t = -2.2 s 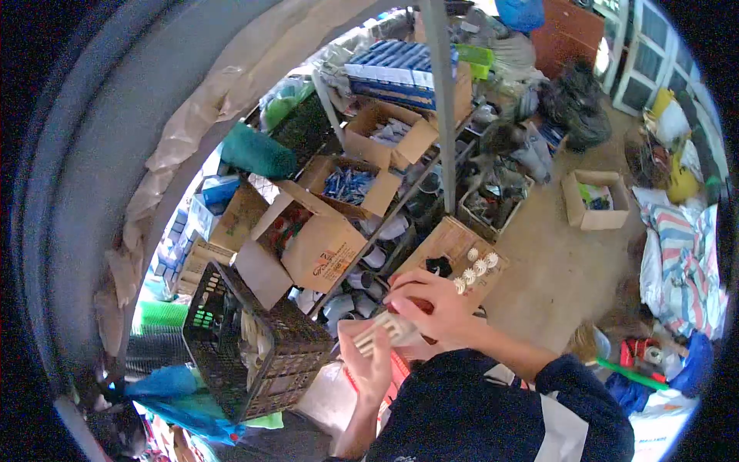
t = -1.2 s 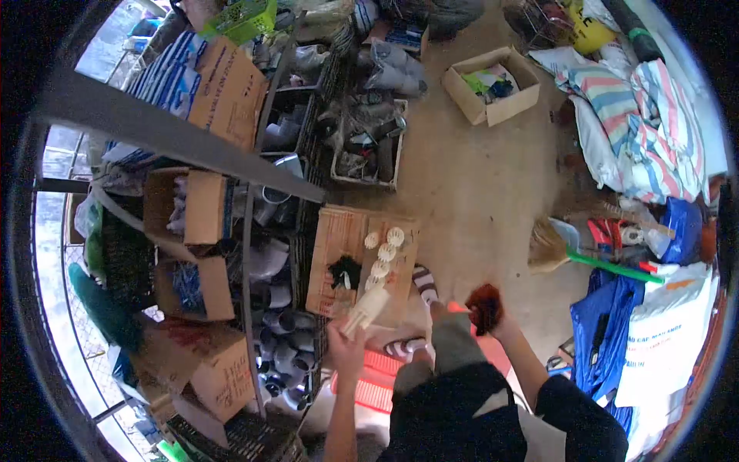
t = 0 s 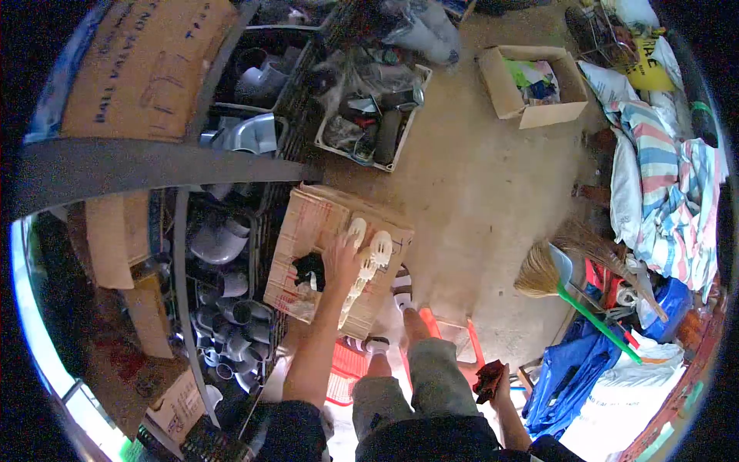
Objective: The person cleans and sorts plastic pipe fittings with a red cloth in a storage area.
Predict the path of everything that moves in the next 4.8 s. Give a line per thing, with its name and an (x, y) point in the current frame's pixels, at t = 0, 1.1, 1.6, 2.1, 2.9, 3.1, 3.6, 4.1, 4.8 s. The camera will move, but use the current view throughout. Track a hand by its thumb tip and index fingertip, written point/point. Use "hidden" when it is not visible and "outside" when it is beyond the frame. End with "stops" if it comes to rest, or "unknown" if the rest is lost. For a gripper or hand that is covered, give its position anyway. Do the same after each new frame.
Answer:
red cloth: (488, 380) (338, 443) (398, 446) (398, 450) outside outside outside outside outside
cream slotted plastic foot valve: hidden outside (187, 435) (185, 437) outside outside outside outside outside
left hand: (357, 252)/(353, 236) outside (197, 443)/(181, 434) (186, 442)/(176, 432) outside outside outside outside outside
right hand: (510, 362)/(487, 369) (334, 445)/(320, 434) (398, 446)/(388, 443) (395, 453)/(387, 442) outside outside outside outside outside

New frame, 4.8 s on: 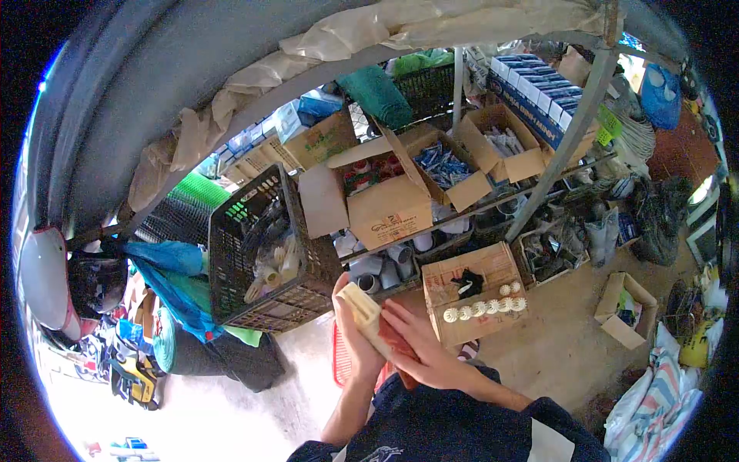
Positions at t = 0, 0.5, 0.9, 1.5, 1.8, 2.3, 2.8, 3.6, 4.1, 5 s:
red cloth: (398, 344) (386, 361) (403, 328) (417, 329) (424, 306) (426, 316) (435, 317) (429, 325) (410, 347) (430, 351)
cream slotted plastic foot valve: (367, 316) (351, 312) (386, 325) (397, 322) (409, 329) (407, 326) (411, 314) (409, 310) (391, 301) (403, 320)
left hand: (330, 296)/(347, 272) (314, 291)/(339, 276) (365, 309)/(385, 302) (374, 300)/(391, 294) (399, 318)/(407, 304) (389, 303)/(403, 294) (415, 312)/(417, 290) (409, 312)/(406, 284) (376, 296)/(387, 280) (394, 302)/(398, 289)
right hand: (392, 356)/(387, 308) (375, 360)/(382, 313) (396, 326)/(405, 275) (409, 332)/(417, 283) (423, 311)/(436, 259) (420, 318)/(431, 266) (429, 332)/(443, 276) (420, 334)/(437, 275) (408, 321)/(412, 279) (424, 312)/(427, 320)

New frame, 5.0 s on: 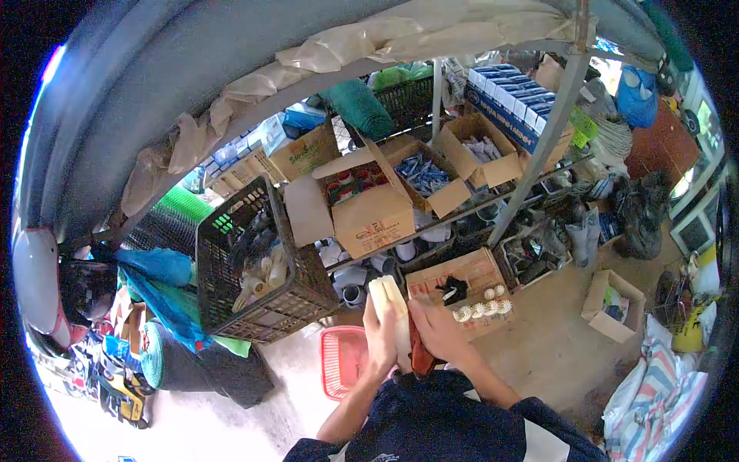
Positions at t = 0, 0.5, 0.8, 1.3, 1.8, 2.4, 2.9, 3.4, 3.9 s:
red cloth: (420, 346) (413, 329) (443, 307) (432, 344) (412, 387) (459, 384) (533, 399) (541, 413) (551, 395)
cream slotted plastic foot valve: (393, 318) (393, 313) (372, 313) (416, 321) (413, 420) (443, 368) (482, 287) (486, 292) (487, 290)
left hand: (382, 300)/(385, 288) (375, 298)/(387, 276) (355, 301)/(367, 286) (423, 329)/(418, 304) (408, 388)/(422, 384) (435, 382)/(449, 351) (476, 290)/(476, 281) (482, 296)/(482, 291) (479, 291)/(478, 288)
right hand: (412, 307)/(415, 317) (418, 306)/(408, 276) (452, 290)/(436, 266) (435, 300)/(418, 302) (423, 355)/(405, 358) (467, 362)/(457, 361) (547, 391)/(539, 386) (556, 405)/(546, 404) (565, 388)/(559, 382)

